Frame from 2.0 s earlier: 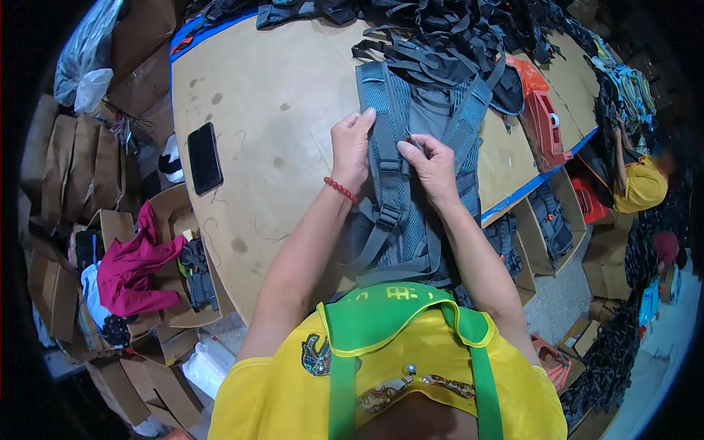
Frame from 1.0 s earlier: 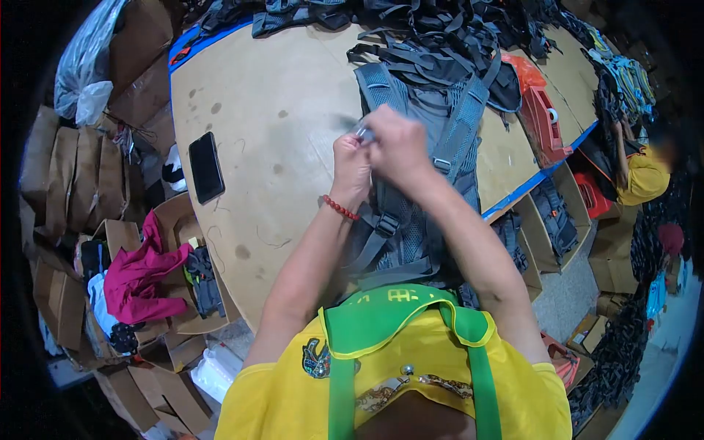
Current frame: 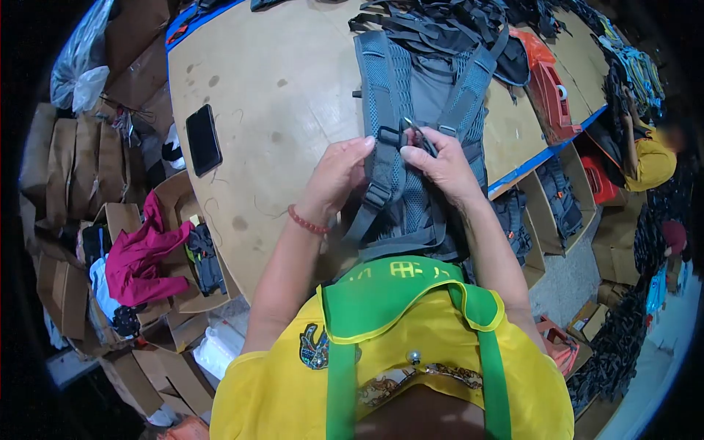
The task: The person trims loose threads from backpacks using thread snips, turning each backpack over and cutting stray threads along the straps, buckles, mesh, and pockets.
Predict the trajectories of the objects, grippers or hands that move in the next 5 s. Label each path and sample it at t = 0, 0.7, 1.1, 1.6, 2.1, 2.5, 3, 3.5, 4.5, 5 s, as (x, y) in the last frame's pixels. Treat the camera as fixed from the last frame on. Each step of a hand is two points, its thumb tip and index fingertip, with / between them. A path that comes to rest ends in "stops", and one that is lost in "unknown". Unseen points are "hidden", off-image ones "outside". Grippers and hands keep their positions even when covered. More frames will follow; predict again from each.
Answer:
gray and blue mesh backpack: (424, 145) (419, 147) (418, 149) (418, 147) (419, 146) (422, 153) (425, 148) (427, 155) (428, 156) (439, 148)
metal thread snips: (420, 137) (409, 192) (446, 159) (395, 177) (479, 164) (443, 146) (437, 171) (469, 144) (473, 163) (484, 164)
left hand: (374, 143)/(389, 145) (365, 207)/(367, 158) (367, 214)/(360, 151) (366, 196)/(356, 146) (338, 191)/(329, 154) (311, 182)/(305, 152) (421, 132)/(412, 121) (414, 142)/(418, 141) (422, 157)/(425, 149) (434, 158)/(439, 160)
right hand: (403, 146)/(407, 148) (395, 202)/(396, 181) (425, 166)/(426, 170) (401, 182)/(410, 172) (460, 163)/(466, 158) (434, 148)/(435, 141) (430, 175)/(437, 163) (465, 141)/(461, 152) (458, 169)/(460, 177) (464, 163)/(467, 177)

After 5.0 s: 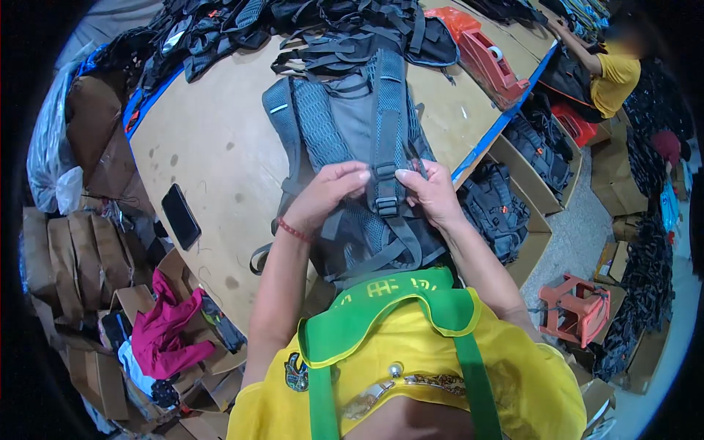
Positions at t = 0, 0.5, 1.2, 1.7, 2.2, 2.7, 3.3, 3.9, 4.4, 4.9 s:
gray and blue mesh backpack: (368, 165) (364, 162) (359, 162) (361, 164) (356, 162) (356, 162) (355, 163) (351, 164) stops
metal thread snips: (419, 164) (435, 133) (436, 102) (403, 133) (403, 132) (393, 128) (381, 132) (387, 237) (373, 116) (413, 97)
left hand: (367, 177)/(375, 176) (384, 125)/(389, 105) (379, 135)/(381, 111) (375, 137)/(376, 119) (371, 136)/(372, 117) (372, 136)/(373, 117) (370, 138)/(370, 120) (352, 136)/(358, 117) (352, 137)/(359, 120) (342, 133)/(350, 115)
right hand: (398, 171)/(406, 182) (416, 141)/(418, 151) (414, 109)/(414, 118) (396, 139)/(410, 136) (395, 137)/(411, 132) (388, 136)/(405, 129) (380, 153)/(396, 141) (385, 249)/(371, 228) (376, 126)/(394, 124) (415, 103)/(416, 115)

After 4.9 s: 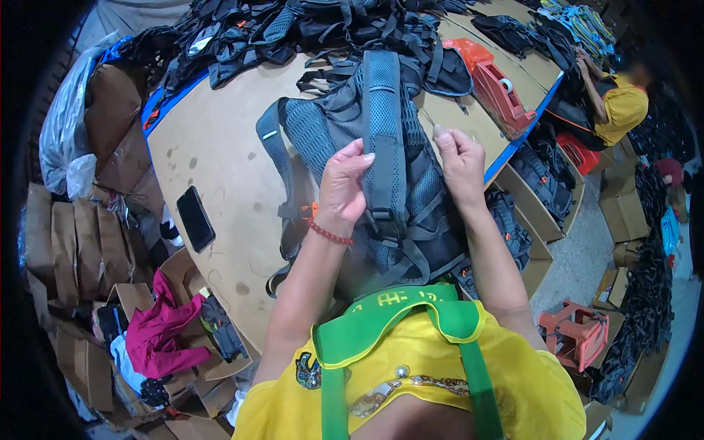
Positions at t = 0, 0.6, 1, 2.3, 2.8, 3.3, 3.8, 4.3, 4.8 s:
gray and blue mesh backpack: (374, 181) (376, 182) (375, 185) (371, 183) (371, 183) (374, 170) (376, 160) (379, 165) (373, 176)
metal thread snips: (435, 125) (426, 139) (389, 168) (416, 156) (420, 145) (424, 129) (438, 149) (448, 119) (452, 120)
left hand: (372, 152)/(379, 137) (379, 153)/(387, 141) (381, 159)/(387, 145) (379, 161)/(386, 147) (381, 163)/(388, 148) (395, 188)/(403, 172) (408, 168)/(416, 163) (410, 188)/(417, 184) (395, 191)/(396, 174)
right hand: (436, 131)/(435, 141) (418, 143)/(420, 146) (389, 179)/(384, 164) (410, 164)/(425, 152) (420, 148)/(422, 146) (403, 143)/(402, 144) (416, 160)/(415, 166) (426, 118)/(426, 126) (438, 125)/(431, 135)

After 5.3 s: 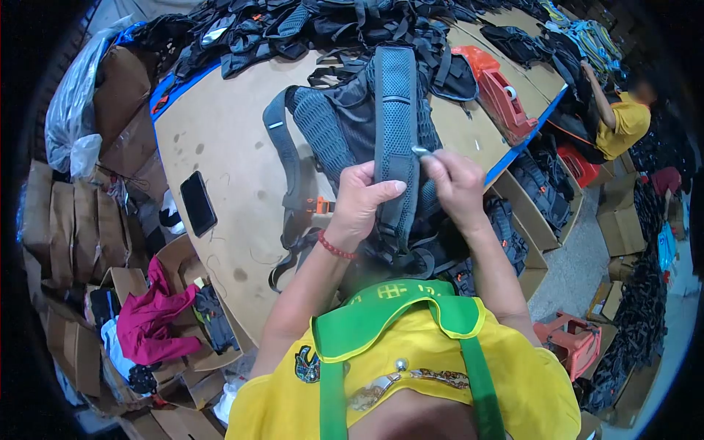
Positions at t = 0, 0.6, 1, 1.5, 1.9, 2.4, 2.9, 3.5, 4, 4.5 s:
gray and blue mesh backpack: (380, 170) (386, 186) (385, 183) (372, 183) (353, 174) (359, 177) (357, 182) (369, 167) stops
metal thread snips: (422, 153) (450, 135) (477, 185) (464, 187) (435, 171) (435, 166) (426, 193) (410, 181) (408, 149) (403, 153)
left hand: (405, 185)/(406, 168) (362, 186)/(361, 178) (297, 202)/(290, 188) (289, 211)/(285, 197) (288, 225)/(266, 211) (290, 236)/(270, 238) (288, 236)/(268, 238) (344, 221)/(337, 211) (361, 209)/(359, 205) (353, 265)/(349, 255)
right hand: (425, 164)/(433, 156) (434, 143)/(435, 140) (469, 189)/(466, 187) (455, 189)/(450, 186) (428, 176)/(425, 174) (429, 171)/(424, 169) (424, 197)/(415, 183) (410, 185)/(400, 175) (404, 168)/(399, 162) (400, 172)/(395, 167)

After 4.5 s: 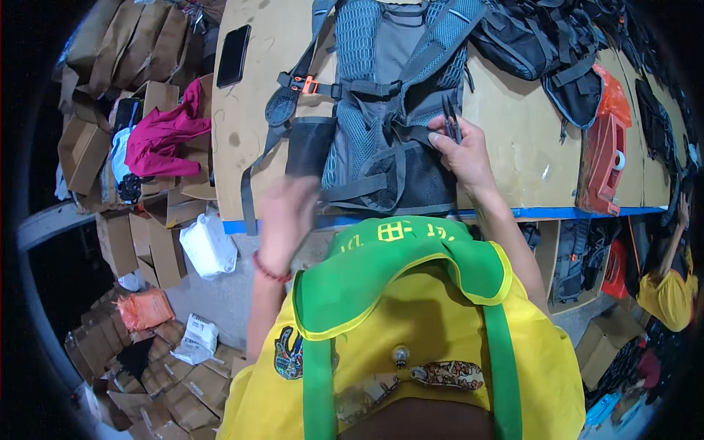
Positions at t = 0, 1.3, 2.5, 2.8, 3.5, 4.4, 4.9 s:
gray and blue mesh backpack: (396, 108) (395, 108) (382, 106) (383, 105) stops
metal thread snips: (451, 121) (394, 187) (410, 157) (417, 152) (390, 179) (336, 96) (336, 107)
left hand: (312, 200)/(315, 188) (370, 193)/(370, 186) (292, 162)/(281, 157) (315, 175)/(277, 144) (320, 120)/(314, 116) (326, 110)/(324, 111) (327, 111)/(325, 114)
right hand: (432, 138)/(431, 130) (387, 194)/(392, 178) (405, 172)/(417, 173) (419, 164)/(420, 168) (383, 198)/(385, 177) (334, 97)/(352, 84) (344, 108)/(353, 103)

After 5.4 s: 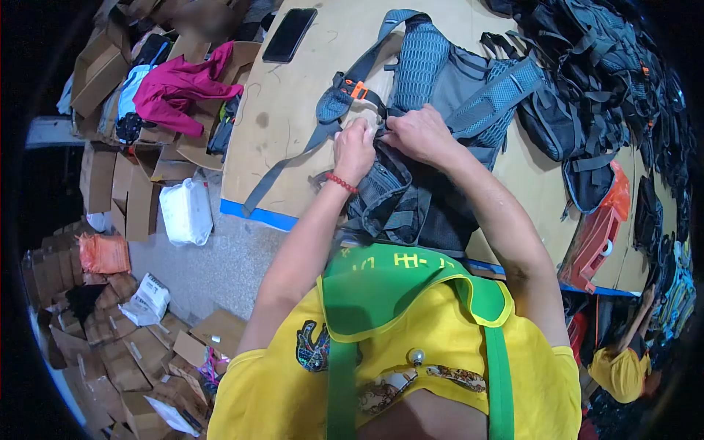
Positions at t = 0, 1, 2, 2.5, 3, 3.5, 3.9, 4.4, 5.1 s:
gray and blue mesh backpack: (431, 143) (425, 147) (440, 155) (458, 154) (455, 145) (463, 144) (457, 145) (454, 142) (457, 147)
metal thread snips: (384, 131) (402, 124) (476, 173) (496, 175) (474, 162) (452, 177) (507, 157) (513, 133) (506, 140)
left hand: (370, 131)/(367, 132) (251, 182)/(219, 171) (363, 124)/(359, 119) (422, 168)/(425, 141) (420, 181)/(426, 145) (419, 178)/(426, 142) (420, 190)/(428, 155) (415, 195)/(427, 159) (413, 192)/(425, 154)
right hand: (386, 139)/(399, 132) (404, 128)/(419, 127) (464, 175)/(461, 179) (481, 174)/(474, 177) (452, 159)/(455, 155) (448, 183)/(452, 167) (494, 151)/(496, 145) (495, 128)/(510, 122) (484, 137)/(489, 140)

